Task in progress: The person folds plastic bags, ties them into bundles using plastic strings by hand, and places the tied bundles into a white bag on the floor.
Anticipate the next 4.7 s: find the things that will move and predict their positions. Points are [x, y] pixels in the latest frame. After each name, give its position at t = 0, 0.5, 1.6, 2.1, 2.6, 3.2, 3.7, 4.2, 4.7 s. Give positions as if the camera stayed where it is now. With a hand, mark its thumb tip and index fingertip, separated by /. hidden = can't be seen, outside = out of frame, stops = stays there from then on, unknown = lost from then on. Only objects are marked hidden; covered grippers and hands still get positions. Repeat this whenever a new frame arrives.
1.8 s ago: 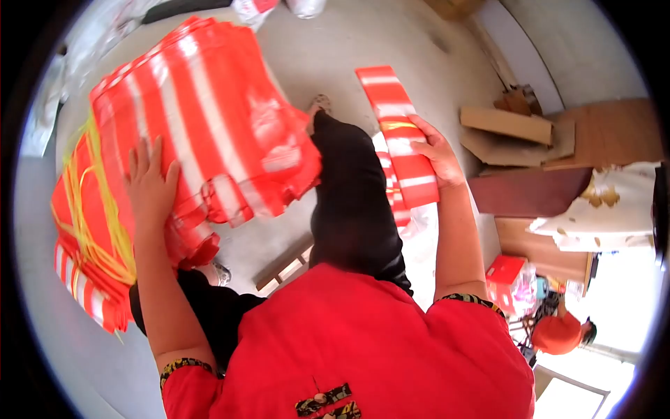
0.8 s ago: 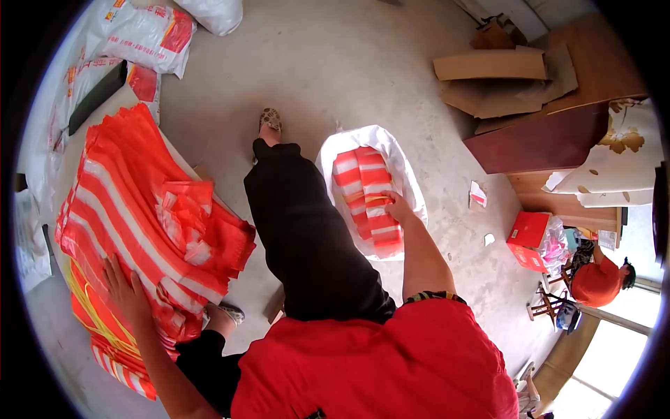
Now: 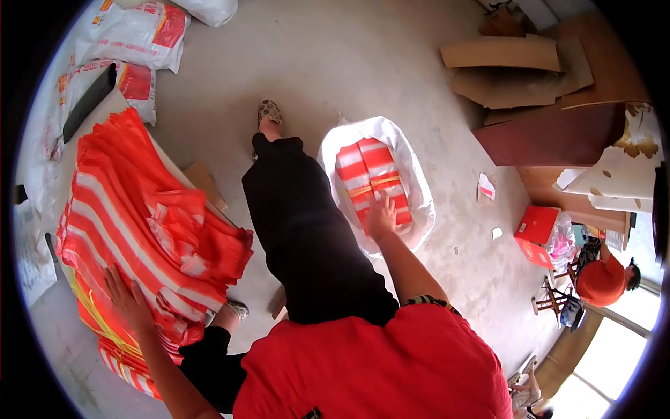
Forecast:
tied bundle of red-and-white striped plastic bags: [386, 182] [388, 181] [388, 183] [387, 178] [374, 164] hidden hidden hidden hidden
right hand: [370, 214]/[371, 190] [374, 205]/[389, 188] [379, 210]/[390, 191] [368, 190]/[376, 172] [370, 157]/[375, 140] [143, 285]/[121, 268] [164, 319]/[143, 318] [136, 302]/[125, 291] [123, 303]/[122, 295]

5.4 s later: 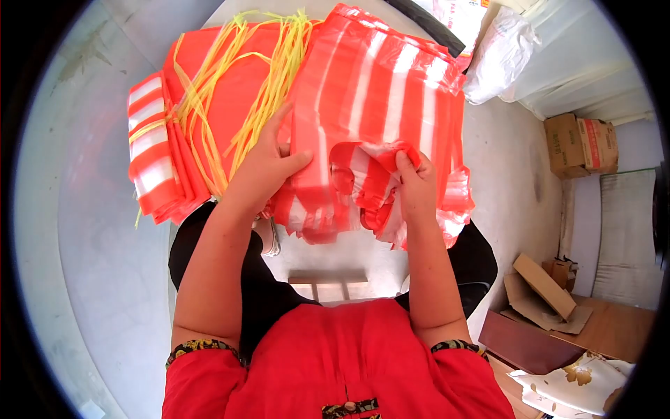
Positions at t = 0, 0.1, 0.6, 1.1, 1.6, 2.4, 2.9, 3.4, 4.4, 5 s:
batch of red-and-white striped plastic bags: [375, 105] [372, 109] [369, 124] [372, 126] [372, 131] [369, 117] [371, 122] [370, 122] [375, 126] [372, 114]
left hand: [309, 154]/[292, 110] [294, 175]/[291, 128] [291, 188]/[306, 164] [291, 180]/[304, 165] [288, 163]/[302, 164] [322, 163]/[326, 152] [345, 186]/[361, 178] [347, 193]/[361, 179] [345, 183]/[361, 175] [345, 193]/[362, 186]
right hand: [395, 151]/[389, 143] [384, 168]/[378, 158] [297, 220]/[279, 216] [301, 222]/[288, 215] [304, 221]/[292, 207] [371, 173]/[374, 158] [377, 219]/[373, 210] [384, 192]/[384, 184] [428, 229]/[447, 199] [408, 159]/[390, 152]

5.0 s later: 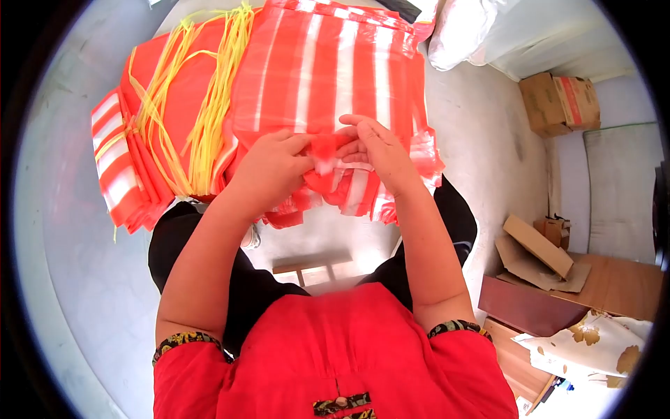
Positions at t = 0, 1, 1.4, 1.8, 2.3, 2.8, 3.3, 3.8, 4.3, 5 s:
batch of red-and-white striped plastic bags: [327, 89] [325, 89] [325, 90] [325, 90] [325, 90] [322, 91] [324, 91] [322, 102] [327, 105] [328, 108]
left hand: [297, 170]/[314, 160] [302, 172]/[316, 168] [305, 165]/[315, 156] [309, 148]/[306, 141] [312, 142]/[308, 134] [298, 155]/[310, 133] [273, 146]/[275, 129] [261, 124]/[254, 119] [261, 121]/[252, 120] [251, 154]/[256, 126]
right hand: [357, 124]/[339, 121] [334, 135]/[337, 118] [344, 146]/[339, 135] [342, 171]/[338, 158] [326, 183]/[316, 175] [336, 159]/[324, 138] [343, 149]/[334, 141] [359, 126]/[356, 114] [388, 141]/[386, 134] [390, 169]/[382, 133]

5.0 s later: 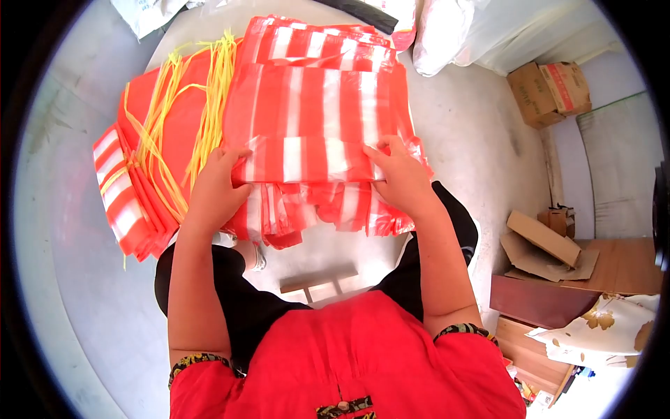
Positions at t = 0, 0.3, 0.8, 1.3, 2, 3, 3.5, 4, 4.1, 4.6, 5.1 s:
batch of red-and-white striped plastic bags: [312, 131] [313, 127] [315, 158] [312, 157] [306, 157] [298, 124] [304, 120] [298, 155] [298, 155] [298, 143] [307, 139]
left hand: [244, 182]/[247, 155] [238, 178]/[250, 153] [242, 161]/[239, 165] [235, 154]/[232, 157] [248, 155]/[236, 146] [268, 155]/[271, 111] [259, 133]/[267, 112] [267, 183]/[263, 151] [261, 189]/[257, 150] [275, 179]/[284, 136] [271, 181]/[290, 148]
right hand: [378, 182]/[367, 149] [388, 179]/[371, 150] [391, 158]/[390, 151] [387, 145]/[390, 129] [338, 195]/[329, 158] [329, 141]/[322, 99] [345, 132]/[333, 112] [345, 134]/[347, 119] [326, 165]/[325, 151] [305, 172]/[299, 156] [339, 140]/[344, 122]

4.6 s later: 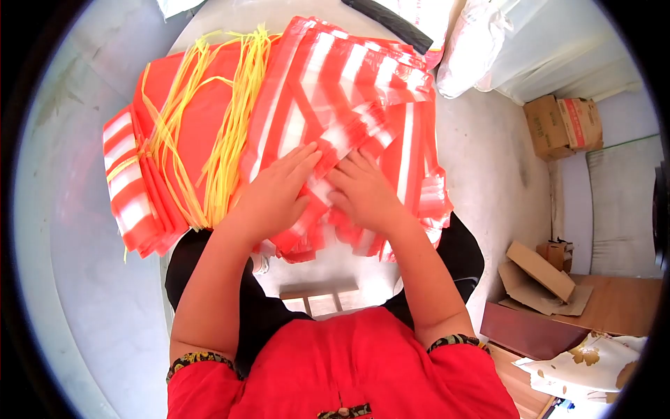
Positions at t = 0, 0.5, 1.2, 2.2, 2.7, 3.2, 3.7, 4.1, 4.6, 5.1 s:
batch of red-and-white striped plastic bags: [330, 162] [338, 160] [323, 158] [322, 152] [319, 159] [324, 158] [331, 159] [330, 163] [338, 168] [370, 180]
yellow plastic string: hidden hidden hidden hidden hidden hidden hidden [207, 151] [277, 133] [317, 149]
left hand: [301, 197]/[317, 154] [295, 198]/[321, 166] [314, 208]/[325, 174] [321, 225]/[325, 186] [342, 259]/[356, 232] [204, 155]/[198, 150] [201, 160]/[201, 164] [206, 149]/[206, 146] [304, 160]/[310, 155] [353, 179]/[347, 147]
right hand: [333, 193]/[329, 175] [371, 165]/[377, 145] [306, 163]/[301, 129] [328, 98]/[342, 72] [306, 160]/[331, 105] [304, 157]/[341, 109] [316, 151]/[353, 107] [323, 136]/[333, 118] [335, 145]/[367, 126] [385, 188]/[398, 155]

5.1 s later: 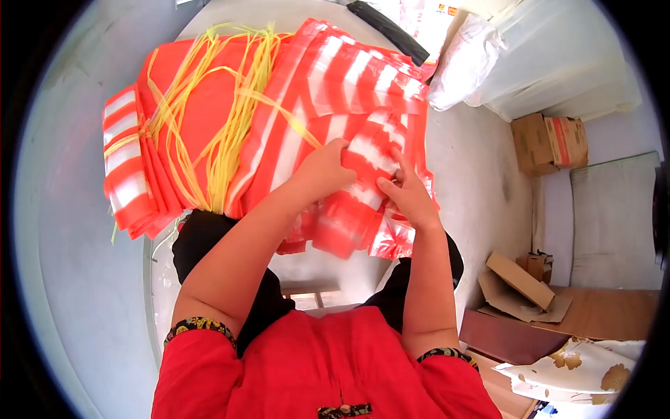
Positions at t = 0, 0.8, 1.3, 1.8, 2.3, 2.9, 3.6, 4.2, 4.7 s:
yellow plastic string: [317, 145] [354, 157] [349, 156] [345, 158] [362, 164] [369, 170] [364, 175] [352, 168] [372, 165]
left hand: [350, 175]/[345, 145] [352, 176]/[349, 158] [327, 148]/[326, 143] [339, 176]/[340, 168] [353, 165]/[351, 162] [359, 165]/[358, 162] [349, 169]/[328, 166] [348, 159]/[332, 164] [364, 161]/[366, 150]
right hand: [379, 185]/[392, 156] [381, 159]/[363, 152] [372, 157]/[358, 149] [349, 175]/[342, 164] [366, 165]/[367, 161] [369, 180]/[367, 180] [381, 184]/[381, 178] [360, 164]/[357, 167] [361, 163]/[359, 159]

